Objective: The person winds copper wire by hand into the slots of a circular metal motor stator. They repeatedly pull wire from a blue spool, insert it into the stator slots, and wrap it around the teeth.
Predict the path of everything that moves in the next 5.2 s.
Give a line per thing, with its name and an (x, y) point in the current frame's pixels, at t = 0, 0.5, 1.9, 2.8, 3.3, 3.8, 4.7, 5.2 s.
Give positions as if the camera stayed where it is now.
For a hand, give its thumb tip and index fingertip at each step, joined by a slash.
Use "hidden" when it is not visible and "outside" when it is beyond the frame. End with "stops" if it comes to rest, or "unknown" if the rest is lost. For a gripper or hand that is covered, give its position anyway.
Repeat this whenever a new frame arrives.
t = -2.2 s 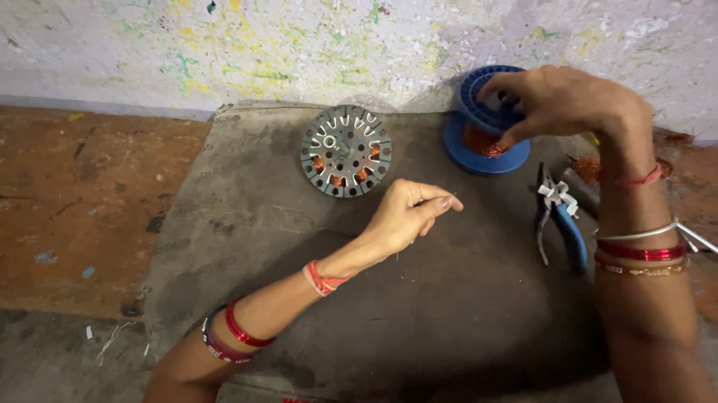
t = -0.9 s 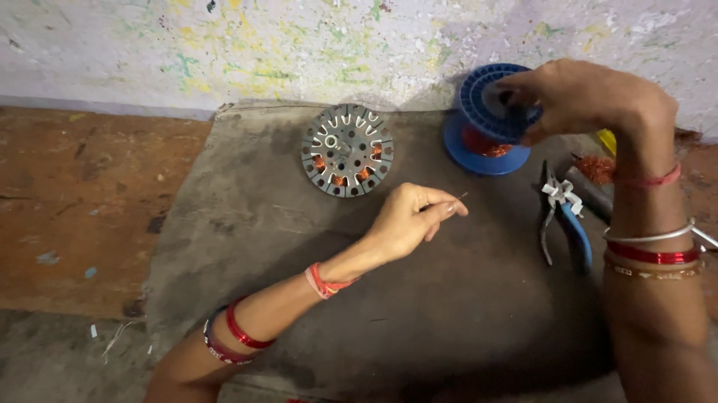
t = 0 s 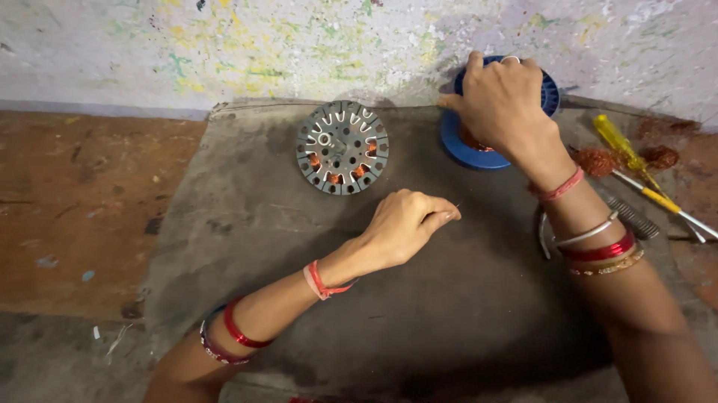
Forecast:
blue spool of copper wire: (495, 114) (491, 117) (486, 115) (482, 115) (479, 113) (499, 112) stops
thin copper wire strand: (458, 205) hidden hidden (440, 164) (436, 159) hidden hidden (397, 135)
left hand: (450, 213)/(456, 213) (452, 215)/(457, 215) (437, 201)/(450, 182) (413, 179)/(429, 165) (419, 184)/(429, 156) (401, 180)/(411, 169) (345, 110)/(349, 100) (341, 110)/(349, 108)
right hand: (438, 103)/(481, 71) (474, 135)/(496, 93) (454, 126)/(484, 94) (478, 136)/(487, 95) (459, 129)/(474, 88) (415, 149)/(406, 138) (386, 167)/(389, 147) (407, 135)/(412, 132)

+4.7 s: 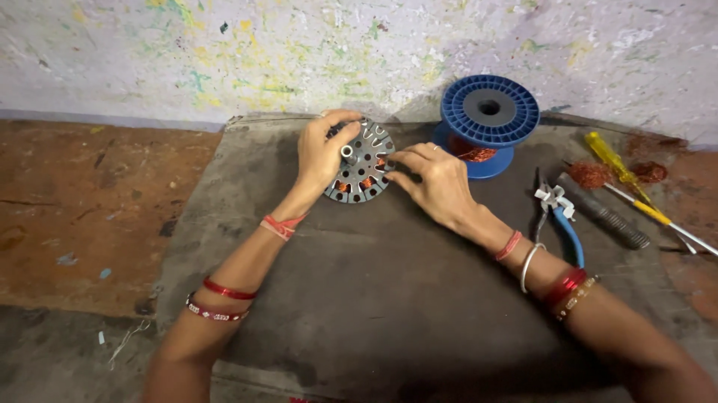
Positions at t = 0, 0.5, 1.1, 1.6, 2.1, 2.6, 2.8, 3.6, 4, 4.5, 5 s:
thin copper wire strand: hidden (400, 150) hidden hidden hidden hidden hidden hidden hidden (432, 181) (430, 175)
left hand: (354, 127)/(357, 119) (350, 128)/(357, 126) (343, 126)/(355, 129) (343, 128)/(355, 131) (342, 128)/(353, 133) (340, 128)/(352, 132) (340, 128)/(352, 132) (347, 140)/(342, 109) (396, 185)/(403, 129) (412, 187)/(409, 186) (409, 187)/(408, 182)
right hand: (389, 178)/(392, 159) (409, 150)/(414, 148) (408, 164)/(412, 161) (405, 178)/(388, 146) (402, 165)/(401, 151) (405, 171)/(404, 167) (405, 169)/(407, 165) (413, 158)/(414, 159) (397, 175)/(399, 166) (438, 117)/(478, 96) (462, 140)/(478, 77)

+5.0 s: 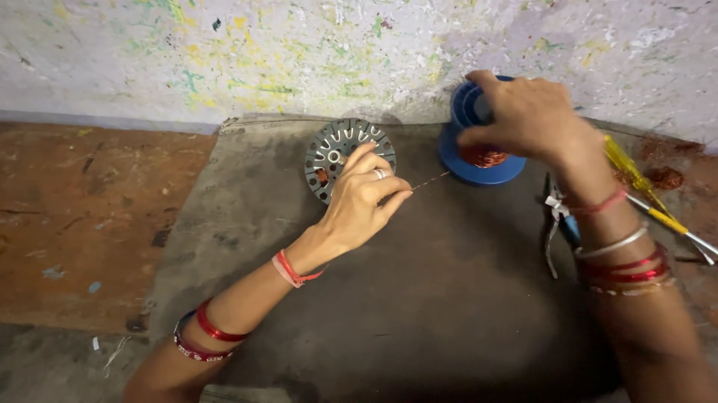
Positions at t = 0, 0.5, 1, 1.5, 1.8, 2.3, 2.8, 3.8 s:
left hand: (407, 194)/(406, 189) (401, 188)/(408, 182) (393, 176)/(406, 161) (367, 156)/(349, 116) (359, 153)/(350, 123) (351, 153)/(345, 133) (352, 148)/(345, 132) (352, 151)/(330, 119)
right hand: (462, 142)/(479, 74) (446, 131)/(484, 95) (467, 167)/(474, 103) (498, 129)/(476, 119) (394, 170)/(378, 141) (407, 168)/(404, 164) (417, 155)/(416, 159) (374, 230)/(358, 226)

